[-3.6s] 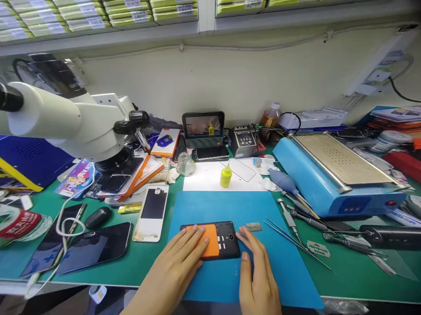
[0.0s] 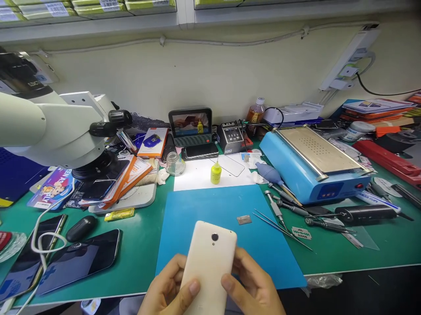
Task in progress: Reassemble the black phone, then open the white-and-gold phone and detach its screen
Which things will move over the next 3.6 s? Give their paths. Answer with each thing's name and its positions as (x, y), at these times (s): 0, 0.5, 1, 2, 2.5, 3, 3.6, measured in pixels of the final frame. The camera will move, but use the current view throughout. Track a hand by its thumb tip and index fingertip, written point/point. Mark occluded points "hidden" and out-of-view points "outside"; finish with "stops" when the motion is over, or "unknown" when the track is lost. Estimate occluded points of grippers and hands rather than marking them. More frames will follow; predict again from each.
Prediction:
black phone: (208, 270) (204, 271) (200, 273) (193, 276) (188, 274) (197, 265) (195, 270)
white phone back cover: (208, 270) (204, 272) (199, 275) (193, 283) (187, 286) (191, 280) (195, 273)

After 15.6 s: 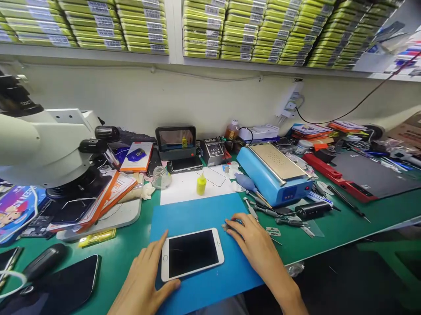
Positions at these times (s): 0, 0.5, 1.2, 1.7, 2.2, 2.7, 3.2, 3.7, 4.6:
small razor blade: (225, 227) (189, 232) (162, 234) (162, 234) (163, 236) (166, 237) (169, 236) (168, 235) hidden
left hand: (173, 271)/(167, 231) (169, 275)/(164, 235) (177, 280)/(166, 242) (178, 280)/(165, 242) (180, 281)/(167, 242) (175, 280)/(166, 242) (175, 278)/(166, 242) (177, 280)/(166, 242) (177, 284)/(173, 233)
right hand: (227, 228)/(227, 221) (198, 232)/(194, 232) (170, 235)/(169, 233) (173, 232)/(169, 233) (171, 237)/(171, 234) (172, 241)/(174, 236) (174, 241)/(177, 236) (174, 240)/(177, 236) (172, 239)/(174, 232)

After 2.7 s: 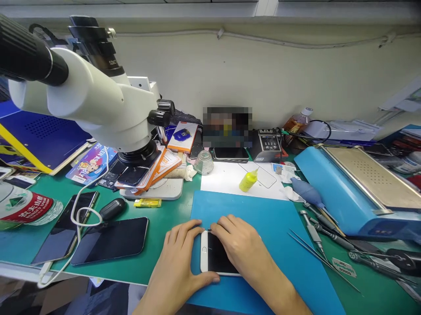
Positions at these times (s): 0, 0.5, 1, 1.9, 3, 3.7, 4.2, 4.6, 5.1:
white-and-gold phone: (228, 254) (228, 253) (227, 253) (230, 254) (229, 254) (229, 254) (239, 265) (213, 250) (221, 261)
small razor blade: (209, 230) (212, 230) (211, 229) hidden (215, 229) (220, 227) (268, 224) (270, 224) (253, 237)
left hand: (209, 271)/(203, 232) (210, 271)/(204, 232) (213, 273)/(205, 232) (212, 278)/(215, 227) (209, 276)/(212, 227) (206, 270)/(207, 226) (206, 267)/(203, 249) (220, 219)/(220, 212) (227, 285)/(225, 230)
right hand: (211, 234)/(214, 229) (213, 235)/(217, 230) (213, 233)/(217, 231) (212, 232)/(214, 225) (214, 236)/(215, 229) (222, 230)/(220, 225) (273, 225)/(268, 223) (267, 225)/(265, 220) (254, 235)/(250, 232)

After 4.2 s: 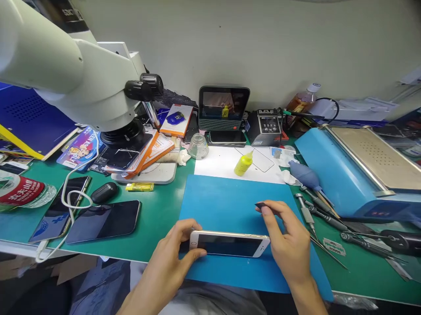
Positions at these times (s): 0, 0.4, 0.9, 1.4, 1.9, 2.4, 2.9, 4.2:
white-and-gold phone: (230, 244) (202, 230) (212, 241) (212, 246) (207, 241) stops
small razor blade: (260, 206) (259, 205) (240, 216) (246, 231) (226, 220) (225, 219) (224, 218) (229, 227)
left hand: (197, 245)/(194, 230) (209, 201)/(212, 194) (217, 262)/(217, 212) (200, 251)/(200, 224) (209, 263)/(200, 216) (209, 265)/(200, 216) (209, 265)/(200, 216) (202, 248)/(199, 221)
right hand: (265, 207)/(260, 205) (260, 207)/(258, 203) (245, 217)/(242, 213) (256, 229)/(246, 227) (236, 218)/(229, 219) (235, 218)/(227, 217) (235, 217)/(226, 217) (240, 228)/(230, 226)

